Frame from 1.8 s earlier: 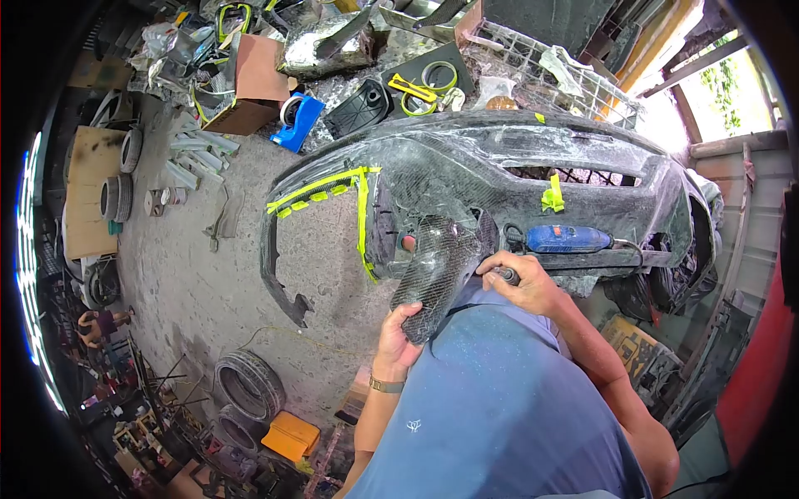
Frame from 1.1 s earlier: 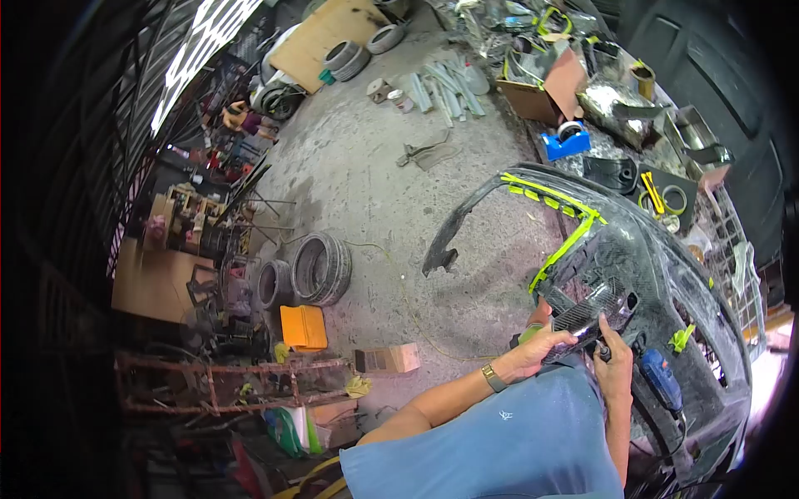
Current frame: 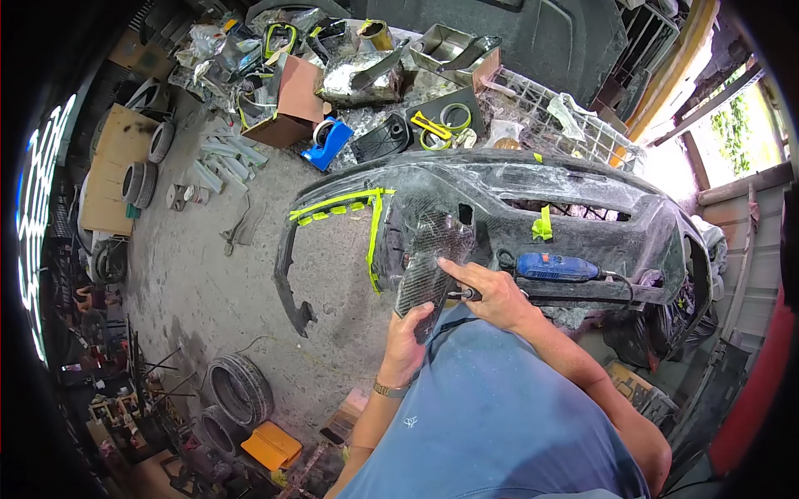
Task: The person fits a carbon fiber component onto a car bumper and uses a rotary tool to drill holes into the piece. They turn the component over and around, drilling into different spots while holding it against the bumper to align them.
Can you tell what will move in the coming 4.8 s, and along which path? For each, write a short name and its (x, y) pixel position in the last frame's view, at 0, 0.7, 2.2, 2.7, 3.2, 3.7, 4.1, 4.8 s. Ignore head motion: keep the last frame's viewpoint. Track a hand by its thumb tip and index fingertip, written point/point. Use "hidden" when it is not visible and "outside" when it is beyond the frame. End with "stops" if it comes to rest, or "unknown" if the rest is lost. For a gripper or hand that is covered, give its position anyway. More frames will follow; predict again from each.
carbon fiber cover piece: (432, 259) (447, 244) (445, 275) (447, 280) (452, 281) (456, 287) (451, 295) (454, 304)
rotary tool flex-shaft handpiece: (468, 294) (492, 292) (503, 297) (500, 296) (512, 310) (518, 313) (529, 313) (511, 307)
left hand: (430, 306)/(428, 281) (454, 315)/(451, 278) (432, 312)/(427, 287) (437, 316)/(430, 289) (450, 329)/(450, 293) (452, 340)/(465, 311) (442, 341)/(455, 319) (439, 338)/(453, 324)
right hand: (461, 303)/(440, 259) (479, 298)/(461, 262) (481, 294)/(487, 285) (476, 295)/(485, 287) (502, 315)/(495, 304) (508, 326)/(501, 311) (517, 327)/(512, 317) (501, 315)/(505, 308)

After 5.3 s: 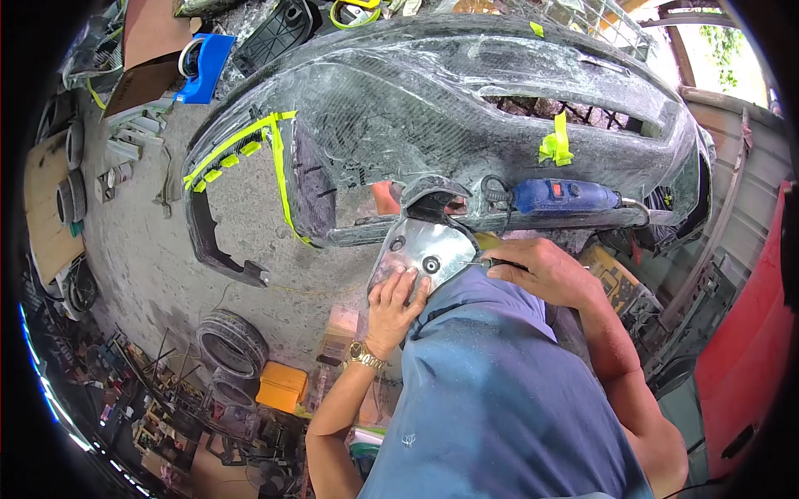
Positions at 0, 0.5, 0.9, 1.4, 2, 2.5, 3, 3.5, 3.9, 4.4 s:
rotary tool flex-shaft handpiece: (506, 263) (520, 274) (512, 267) (502, 268) (502, 271) (501, 272) (502, 270) (502, 269) (498, 269) (551, 269)
left hand: (414, 299)/(428, 282) (422, 313)/(436, 289) (422, 323)/(435, 294) stops
right hand: (494, 276)/(490, 258) (477, 288)/(492, 273) (467, 289)/(488, 279) (472, 287)/(480, 284) (472, 294)/(473, 291) (471, 294)/(474, 290) (474, 291)/(477, 288) (476, 289)/(477, 285) (473, 290)/(476, 285) (523, 291)/(535, 275)

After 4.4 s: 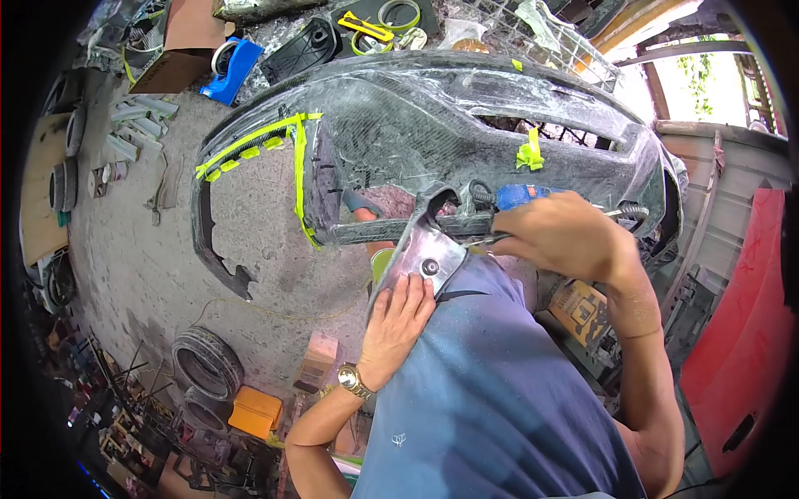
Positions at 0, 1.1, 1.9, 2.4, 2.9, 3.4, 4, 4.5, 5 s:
carbon fiber cover piece: (421, 253) (414, 242) (424, 241) (425, 243) (429, 243) (429, 244) (435, 246) stops
rotary tool flex-shaft handpiece: (531, 231) (494, 252) (506, 266) (507, 263) (509, 268) (513, 272) (512, 274) (511, 278) (525, 278)
left hand: (416, 312)/(427, 283) (409, 302)/(390, 253) (418, 302)/(402, 258) (420, 302)/(402, 260) (424, 306)/(407, 261) (427, 302)/(409, 260) stops
right hand: (510, 249)/(518, 238) (468, 255)/(471, 241) (465, 268)/(478, 257) (473, 265)/(486, 253) (469, 271)/(480, 258) (474, 273)/(488, 261) (472, 275)/(487, 263) (470, 277)/(486, 265) (487, 275)/(502, 265)

